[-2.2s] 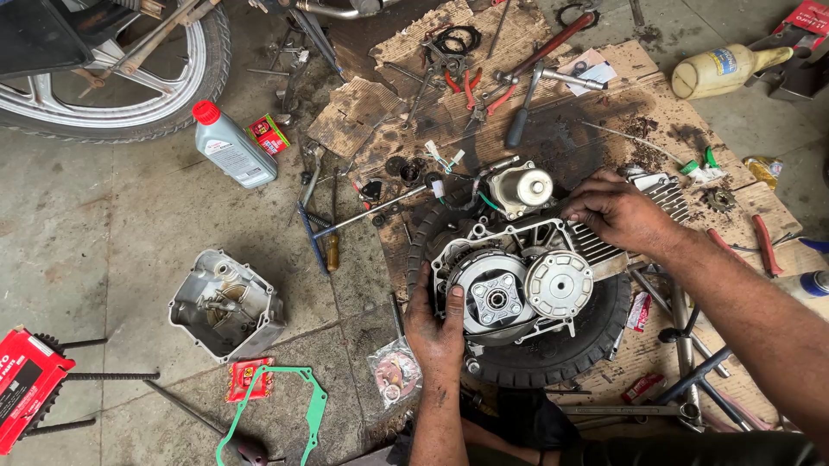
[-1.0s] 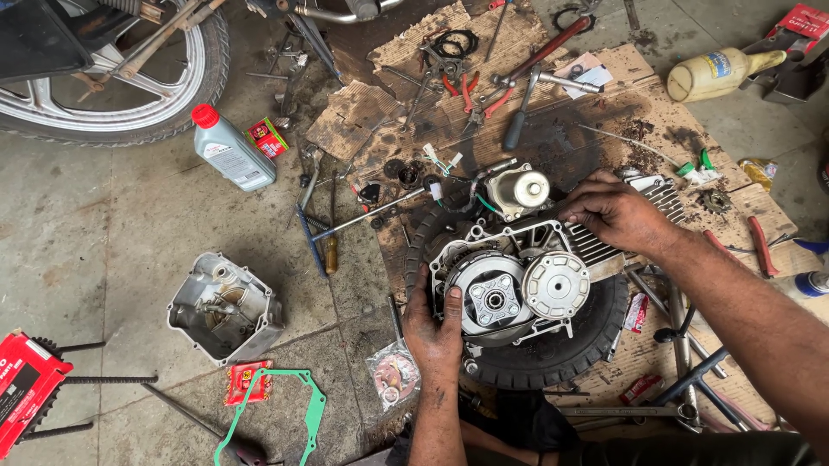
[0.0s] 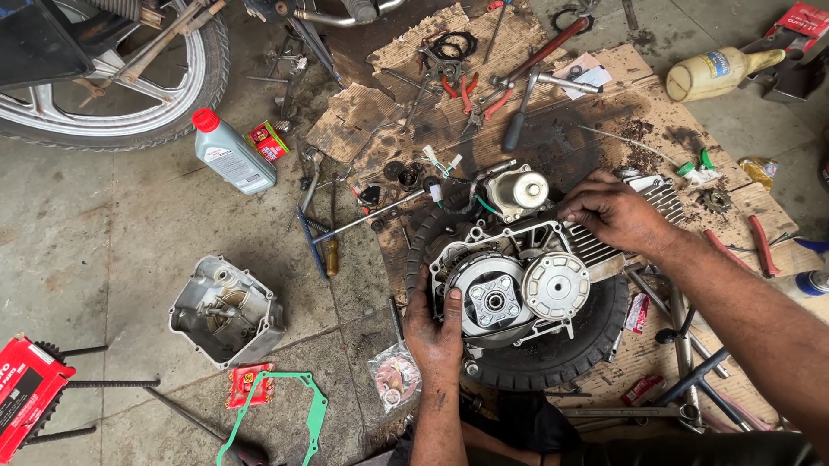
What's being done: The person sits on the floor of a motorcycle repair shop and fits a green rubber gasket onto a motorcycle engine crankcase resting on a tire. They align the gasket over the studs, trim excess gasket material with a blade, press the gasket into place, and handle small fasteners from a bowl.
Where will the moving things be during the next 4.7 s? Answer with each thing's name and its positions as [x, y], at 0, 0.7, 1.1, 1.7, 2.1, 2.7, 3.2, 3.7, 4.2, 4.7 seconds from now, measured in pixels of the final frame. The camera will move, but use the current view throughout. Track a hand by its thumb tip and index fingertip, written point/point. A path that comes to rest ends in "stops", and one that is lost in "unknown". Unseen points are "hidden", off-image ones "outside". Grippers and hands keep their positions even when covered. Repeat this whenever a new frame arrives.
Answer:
left hand: [456, 288]/[423, 270] [458, 289]/[425, 271] [453, 291]/[421, 272] [435, 290]/[411, 268] [431, 296]/[407, 271] stops
right hand: [568, 220]/[561, 216] [565, 227]/[559, 223] [562, 223]/[556, 215] [589, 286]/[588, 280] [586, 294]/[588, 285] [593, 297]/[592, 287] [572, 332]/[574, 319] [574, 325]/[579, 311] [580, 313]/[585, 298] [575, 323]/[574, 315]

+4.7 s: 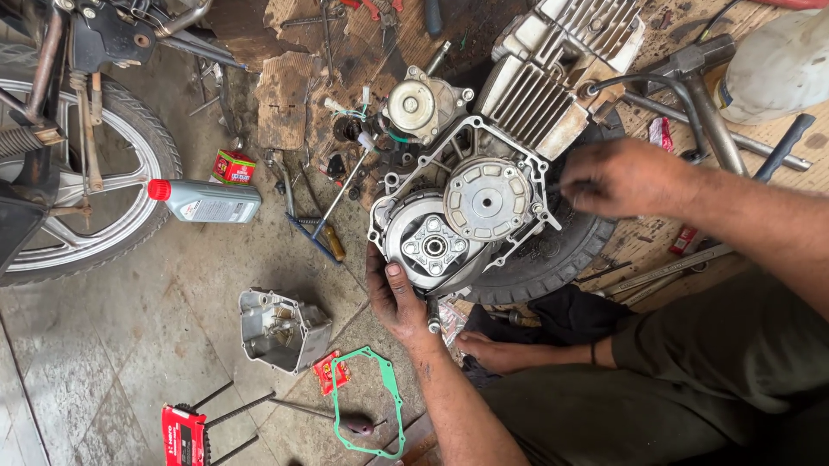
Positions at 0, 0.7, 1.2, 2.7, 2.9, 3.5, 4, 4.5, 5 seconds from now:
right hand: [566, 201]/[564, 191] [560, 208]/[554, 200] [561, 208]/[553, 197] [567, 207]/[572, 199] [571, 208]/[565, 201] [558, 193]/[558, 178] [558, 191]/[559, 176] [552, 191]/[549, 181] [564, 207]/[567, 191]

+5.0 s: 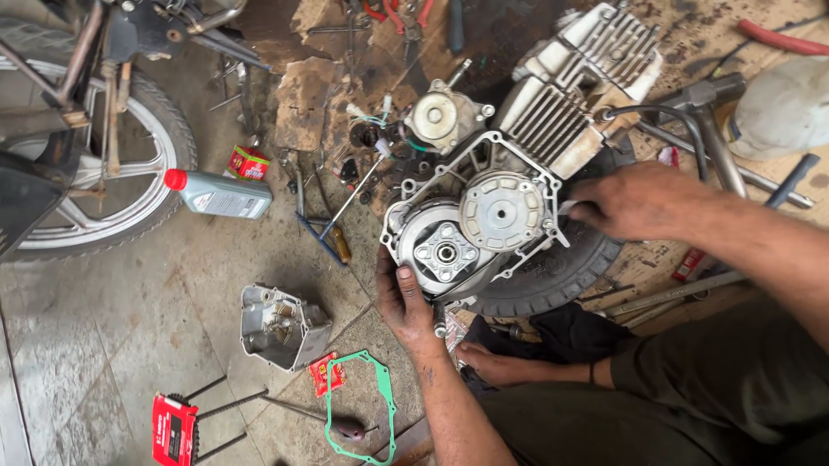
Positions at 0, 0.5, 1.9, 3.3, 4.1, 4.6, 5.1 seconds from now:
small metal blade: [566, 207] [542, 225] hidden hidden hidden hidden hidden
left hand: [406, 268]/[385, 247] [405, 270]/[385, 248] [414, 259]/[388, 243] [402, 285]/[399, 272] [533, 314]/[520, 304] unknown
right hand: [576, 222]/[580, 207] [559, 242]/[560, 219] [598, 238]/[557, 212] outside outside outside outside

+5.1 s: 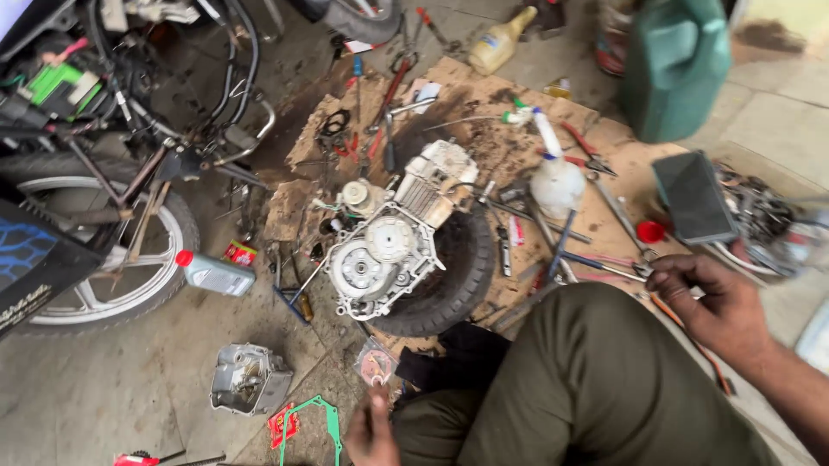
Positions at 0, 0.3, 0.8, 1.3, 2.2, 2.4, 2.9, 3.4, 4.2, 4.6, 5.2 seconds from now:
green gasket: [308, 434] [308, 434] [308, 434] [308, 434] [308, 434] [308, 434] outside [162, 444] [338, 284] [354, 273] [362, 274]
left hand: [376, 398]/[373, 388] [368, 373]/[366, 366] [478, 361]/[470, 368] [516, 360]/[515, 370] [441, 382]/[437, 385] [311, 418]/[313, 429] outside outside [320, 312]/[315, 302] [328, 310]/[322, 302] [325, 288]/[318, 285]
right hand: [664, 282]/[657, 277] outside unknown

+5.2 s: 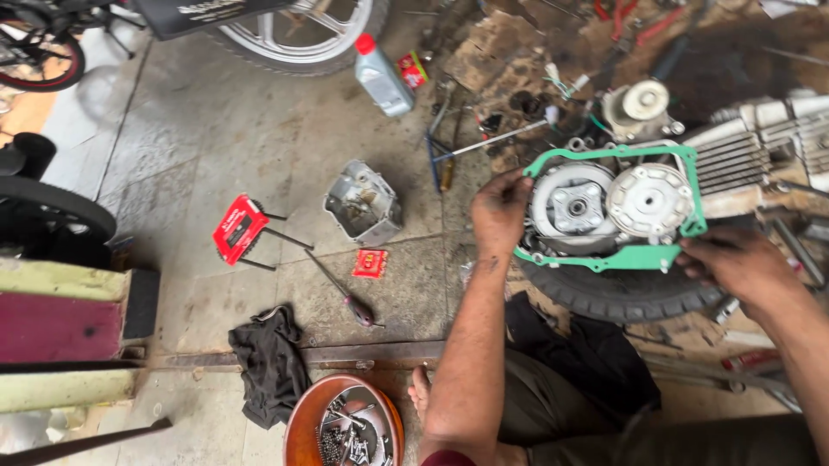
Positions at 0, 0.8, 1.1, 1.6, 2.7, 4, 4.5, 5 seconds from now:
green gasket: [611, 208] [603, 217] [624, 205] [660, 209] [635, 206] [622, 206] stops
left hand: [529, 182]/[522, 172] [527, 178]/[525, 168] [523, 167]/[517, 164] [519, 182]/[520, 169] [548, 261]/[528, 257] [577, 266]/[555, 265] [588, 265]/[574, 265] [589, 266]/[582, 263]

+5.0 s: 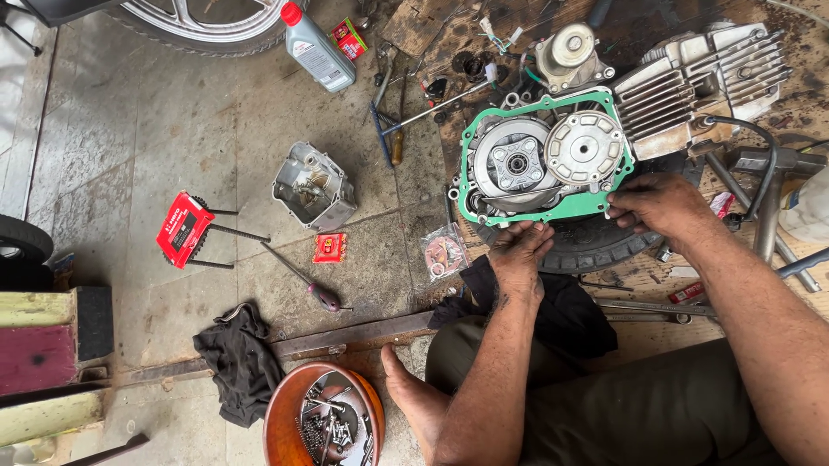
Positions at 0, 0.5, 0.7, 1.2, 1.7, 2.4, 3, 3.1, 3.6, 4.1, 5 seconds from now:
green gasket: [545, 158] [545, 158] [544, 157] [548, 160] [544, 161] [543, 162] [542, 161] [542, 161] [537, 163] [545, 149] [524, 173]
left hand: [537, 225]/[532, 224] [537, 229]/[531, 226] [538, 227]/[532, 225] [543, 227]/[540, 224] [541, 227]/[537, 225] [541, 228]/[536, 225] [537, 228]/[531, 230] [536, 229]/[530, 231] [553, 223]/[555, 224] [531, 214]/[531, 207] [464, 149]/[461, 121]
right hand: [612, 197]/[614, 200] [612, 199]/[614, 200] [614, 198]/[615, 199] [620, 196]/[623, 197] [615, 199]/[616, 197] [614, 198]/[615, 203] [614, 200]/[615, 203] [614, 201]/[615, 206] [612, 197]/[610, 198] [599, 189]/[596, 191] [584, 207]/[581, 212]

